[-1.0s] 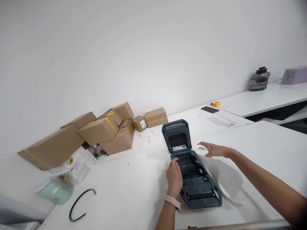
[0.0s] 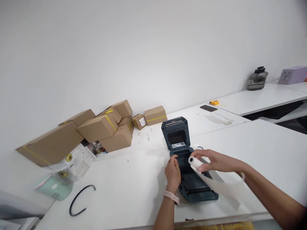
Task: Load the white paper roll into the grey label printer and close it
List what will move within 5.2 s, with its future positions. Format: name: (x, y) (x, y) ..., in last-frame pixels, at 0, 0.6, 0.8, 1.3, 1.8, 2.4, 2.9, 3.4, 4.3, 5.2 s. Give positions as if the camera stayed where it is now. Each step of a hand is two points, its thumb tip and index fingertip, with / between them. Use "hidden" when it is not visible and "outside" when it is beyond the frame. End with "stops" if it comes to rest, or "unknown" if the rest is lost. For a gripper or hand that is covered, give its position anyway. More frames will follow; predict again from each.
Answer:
small white paper roll: (195, 164) (190, 168) (189, 166) (188, 170) stops
left hand: (175, 159)/(178, 157) (178, 161)/(178, 155) (182, 179)/(181, 164) (199, 201)/(208, 207) (202, 209)/(209, 212) (204, 210)/(197, 196) (194, 201)/(195, 188) (194, 203)/(204, 222) (180, 191)/(174, 178) (179, 155)/(172, 150)
right hand: (200, 167)/(196, 161) (189, 170)/(191, 171) (190, 170)/(192, 171) (189, 171)/(191, 171) (179, 115)/(174, 115) (213, 194)/(201, 179) (215, 194)/(202, 180) (217, 190)/(205, 177) (198, 183)/(192, 175) (182, 124)/(183, 114)

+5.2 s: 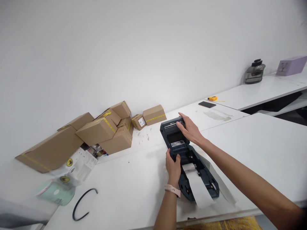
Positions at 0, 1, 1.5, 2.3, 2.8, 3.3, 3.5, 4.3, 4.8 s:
large white paper roll: (200, 149) (200, 149) (200, 149) (200, 149) (200, 149) (200, 149) (200, 149) (202, 147) (185, 160)
small white paper roll: (189, 167) (202, 160) (209, 159) (216, 159) (217, 160) (218, 162) (218, 163) (216, 162) (215, 162)
right hand: (179, 123)/(179, 113) (204, 167)/(192, 158) unknown

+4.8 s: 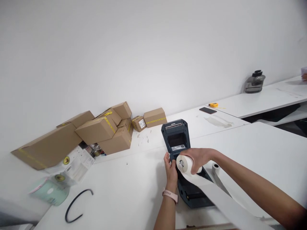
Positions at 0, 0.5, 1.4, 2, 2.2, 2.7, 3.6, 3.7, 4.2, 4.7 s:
grey label printer: (189, 169) (189, 169) (189, 169) (190, 171) (191, 175) (192, 175) stops
left hand: (173, 160)/(168, 153) (173, 160)/(168, 152) (175, 159)/(173, 154) (166, 174)/(163, 167) (179, 181)/(169, 174) (183, 184)/(175, 177) (207, 207)/(211, 223) unknown
right hand: (194, 174)/(183, 162) (194, 180)/(183, 167) (177, 121)/(172, 120) (203, 173)/(193, 166) (211, 203)/(199, 187) (212, 207)/(201, 188) (213, 196)/(201, 186) (208, 193)/(197, 181) (198, 189)/(194, 180) (220, 188)/(212, 172)

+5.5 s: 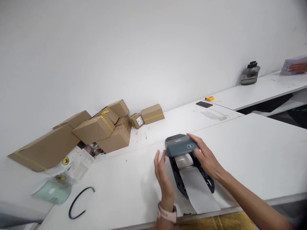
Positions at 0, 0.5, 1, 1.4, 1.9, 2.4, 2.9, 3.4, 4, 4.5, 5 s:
large white paper roll: (184, 160) (184, 160) (184, 162) (201, 153) (199, 139) (194, 144) stops
small white paper roll: (211, 160) (211, 160) (211, 160) (211, 160) (211, 160) (211, 160) (211, 160) (199, 162) (187, 165) stops
left hand: (160, 161)/(158, 153) (172, 155)/(169, 151) (170, 156)/(164, 150) (170, 155)/(163, 150) (170, 155)/(164, 150) (170, 155)/(164, 150) (170, 155)/(165, 150) (171, 156)/(173, 153) (175, 156)/(175, 151) (192, 195)/(198, 185) (195, 201)/(205, 204)
right hand: (194, 148)/(188, 135) (174, 129)/(175, 119) (184, 171)/(174, 159) (209, 160)/(188, 148) (204, 141)/(193, 133) (196, 148)/(188, 140) (212, 157)/(204, 153) unknown

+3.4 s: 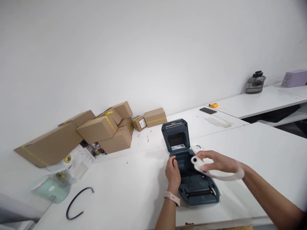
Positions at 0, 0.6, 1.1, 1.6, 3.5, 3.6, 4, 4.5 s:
small white paper roll: (203, 170) (190, 171) stops
left hand: (174, 160)/(176, 157) (178, 160)/(178, 155) (196, 203)/(202, 193) (199, 209)/(210, 213) unknown

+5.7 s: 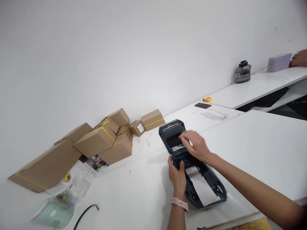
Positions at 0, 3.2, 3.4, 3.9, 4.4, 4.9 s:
large white paper roll: (198, 147) (198, 147) (198, 147) (198, 147) (198, 147) (192, 159)
small white paper roll: (192, 171) (232, 168) (237, 172) (232, 167) (226, 163) (226, 163)
left hand: (180, 161)/(170, 156) (176, 163)/(170, 156) (176, 162)/(170, 156) (176, 162)/(170, 156) (176, 163)/(175, 157) (174, 162)/(178, 160)
right hand: (181, 138)/(178, 137) (224, 172)/(226, 167) (231, 176)/(226, 166) unknown

